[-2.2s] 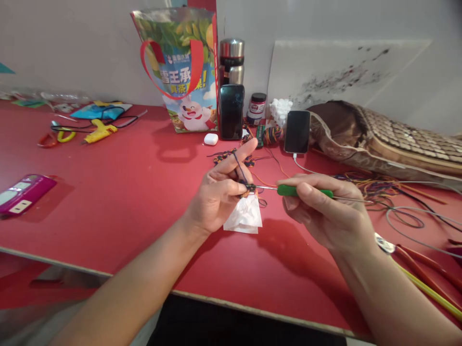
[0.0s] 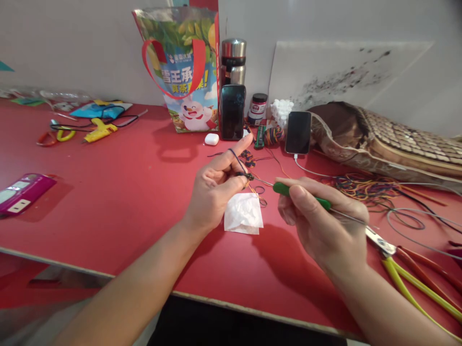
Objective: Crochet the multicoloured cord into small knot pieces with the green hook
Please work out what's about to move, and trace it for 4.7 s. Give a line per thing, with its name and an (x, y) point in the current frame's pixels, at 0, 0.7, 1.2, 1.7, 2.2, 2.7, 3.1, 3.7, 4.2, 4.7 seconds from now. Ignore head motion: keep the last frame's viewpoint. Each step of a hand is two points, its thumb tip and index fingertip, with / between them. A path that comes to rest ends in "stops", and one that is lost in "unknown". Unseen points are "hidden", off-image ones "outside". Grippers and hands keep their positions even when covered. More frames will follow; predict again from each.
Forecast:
green-handled crochet hook: (301, 195) (298, 189) (296, 184) (297, 193) (291, 187) (283, 199) (279, 194) (286, 190) (277, 194) (291, 194)
multicoloured cord with small crocheted knot: (249, 177) (254, 180) (261, 174) (265, 188) (263, 180) (256, 189) (256, 183) stops
left hand: (250, 179)/(249, 176) (256, 184)/(260, 144) (268, 179)/(262, 153) (277, 192)/(270, 163) (275, 184)/(267, 160) (263, 183)/(258, 156) (264, 182)/(254, 158) (269, 182)/(254, 156) (272, 184)/(257, 157) (262, 185)/(256, 156)
right hand: (292, 190)/(278, 185) (297, 181)/(283, 181) (296, 174)/(283, 173) (294, 184)/(280, 181) (288, 177)/(274, 175) (270, 195)/(255, 183) (268, 191)/(256, 175) (279, 181)/(265, 177) (266, 191)/(262, 180) (285, 190)/(274, 181)

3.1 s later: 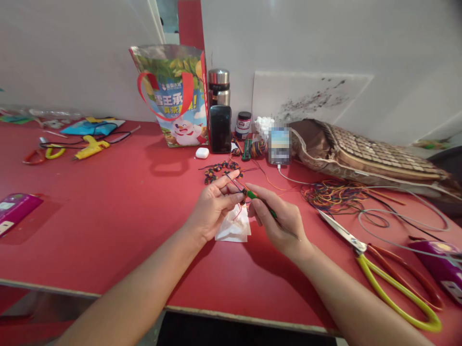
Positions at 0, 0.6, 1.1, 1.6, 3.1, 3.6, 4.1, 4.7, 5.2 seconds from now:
green-handled crochet hook: (263, 204) (267, 200) (261, 204) (270, 203) (289, 204) (292, 205) (278, 199) (284, 199) (273, 201)
multicoloured cord with small crocheted knot: (243, 194) (246, 192) (245, 193) (243, 193) (239, 199) (241, 210) (244, 197) stops
left hand: (249, 193)/(241, 172) (253, 193)/(241, 170) (255, 195)/(243, 170) (246, 196)/(242, 170) (240, 204)/(250, 174) (239, 216)/(260, 185) (251, 202)/(250, 172) (246, 203)/(251, 172) (253, 202)/(249, 167)
right hand: (253, 202)/(242, 187) (261, 192)/(250, 189) (251, 201)/(248, 191) (265, 200)/(256, 193) (284, 201)/(274, 194) (289, 198)/(275, 199) (277, 189)/(266, 193) (283, 189)/(274, 192) (271, 190)/(260, 192)

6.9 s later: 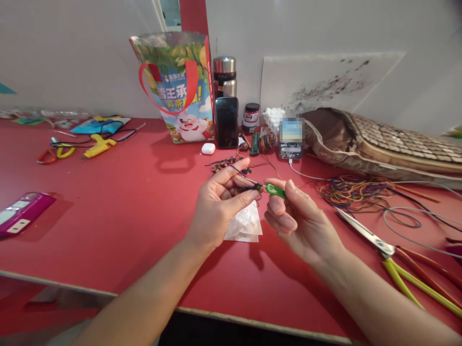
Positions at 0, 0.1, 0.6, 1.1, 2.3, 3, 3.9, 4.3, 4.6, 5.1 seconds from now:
green-handled crochet hook: (282, 194) (281, 194) (279, 191) (276, 199) (300, 198) (307, 199) (305, 199) (298, 205) (284, 208) (274, 216)
multicoloured cord with small crocheted knot: (258, 187) (257, 187) (256, 184) (254, 189) (265, 207) (262, 208) (259, 205) (254, 202) (252, 197) (250, 195)
left hand: (264, 191)/(251, 161) (264, 191)/(251, 164) (263, 187)/(250, 164) (269, 192)/(250, 165) (270, 213)/(271, 181) (267, 214)/(267, 182) (260, 208)/(262, 181) (257, 205)/(257, 179) (261, 198)/(257, 178) (260, 195)/(252, 172)
right hand: (284, 181)/(269, 182) (282, 182)/(267, 182) (282, 180)/(267, 181) (266, 196)/(261, 184) (291, 179)/(283, 195) (294, 182)/(289, 195) (286, 183)/(285, 197) (278, 187)/(285, 215) (265, 205)/(256, 200) (267, 212)/(253, 202)

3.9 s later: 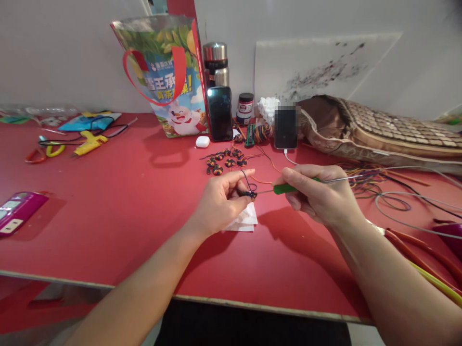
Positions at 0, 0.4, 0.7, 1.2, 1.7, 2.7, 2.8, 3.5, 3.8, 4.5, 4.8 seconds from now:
green-handled crochet hook: (296, 186) (290, 192) (276, 196) (267, 204) (253, 198) (274, 210) (275, 212) (292, 190) (292, 187) (280, 190) (279, 189)
multicoloured cord with small crocheted knot: (252, 195) (248, 192) (245, 187) (242, 185) (238, 176) (238, 179) (238, 180) (246, 198) (249, 192) (256, 192) (255, 189)
left hand: (254, 198)/(255, 172) (251, 195)/(251, 170) (253, 188)/(250, 168) (252, 185)/(245, 163) (247, 176)/(240, 155) (239, 182)/(241, 152) (238, 181)/(242, 152) (249, 204)/(266, 189) (254, 197)/(260, 168) (262, 195)/(264, 169) (260, 192)/(260, 173)
right hand: (277, 171)/(277, 185) (270, 176)/(278, 204) (257, 194)/(249, 190) (260, 201)/(245, 192) (245, 199)/(235, 178) (262, 203)/(248, 194) (263, 203)/(247, 195) (284, 182)/(278, 190) (291, 179)/(279, 182) (280, 184)/(268, 183) (277, 180)/(266, 185)

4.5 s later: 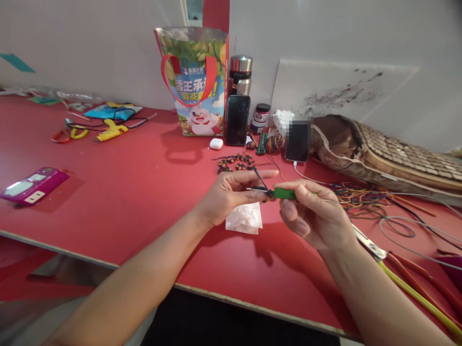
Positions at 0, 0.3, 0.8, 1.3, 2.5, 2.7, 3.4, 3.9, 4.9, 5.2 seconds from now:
green-handled crochet hook: (293, 195) (291, 194) (289, 195) (290, 187) (288, 186) (285, 190) (288, 186) (284, 188) (287, 185) (282, 187)
multicoloured cord with small crocheted knot: (269, 194) (268, 191) (263, 192) (265, 185) (262, 183) (261, 187) (263, 184) stops
left hand: (274, 198)/(278, 174) (273, 194)/(274, 177) (274, 197)/(268, 166) (271, 185)/(268, 177) (264, 187)/(265, 162) (263, 187)/(264, 162) (267, 187)/(264, 164) (269, 191)/(262, 165) (271, 187)/(263, 168) (264, 185)/(262, 166)
right hand: (294, 189)/(281, 187) (291, 185)/(279, 189) (289, 192)/(278, 194) (289, 181)/(281, 187) (290, 179)/(279, 182) (287, 182)/(276, 187) (290, 178)/(277, 179) (286, 179)/(273, 183) (289, 175)/(275, 179) (282, 179)/(273, 182)

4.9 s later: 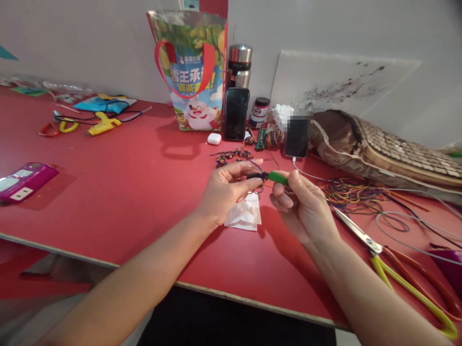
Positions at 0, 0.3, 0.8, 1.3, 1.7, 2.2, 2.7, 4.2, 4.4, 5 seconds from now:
green-handled crochet hook: (287, 181) (283, 182) (287, 179) (288, 181) (283, 181) (275, 189) (276, 189) (286, 190) stops
multicoloured cord with small crocheted knot: (263, 177) (260, 179) (263, 175) (261, 176) (260, 175) (255, 178) (256, 178) (252, 173) (252, 172) (248, 170)
left hand: (271, 183)/(263, 164) (264, 181)/(261, 162) (264, 177)/(263, 158) (267, 180)/(258, 153) (264, 175)/(255, 149) (260, 178)/(246, 155) (266, 178)/(247, 149) (254, 173)/(247, 148) (253, 173)/(247, 147) (250, 172)/(247, 147)
right hand: (290, 170)/(275, 175) (283, 175)/(273, 178) (291, 166)/(276, 173) (293, 171)/(278, 174) (286, 173)/(274, 174) (274, 184)/(266, 179) (269, 186)/(265, 179) (286, 185)/(274, 179) stops

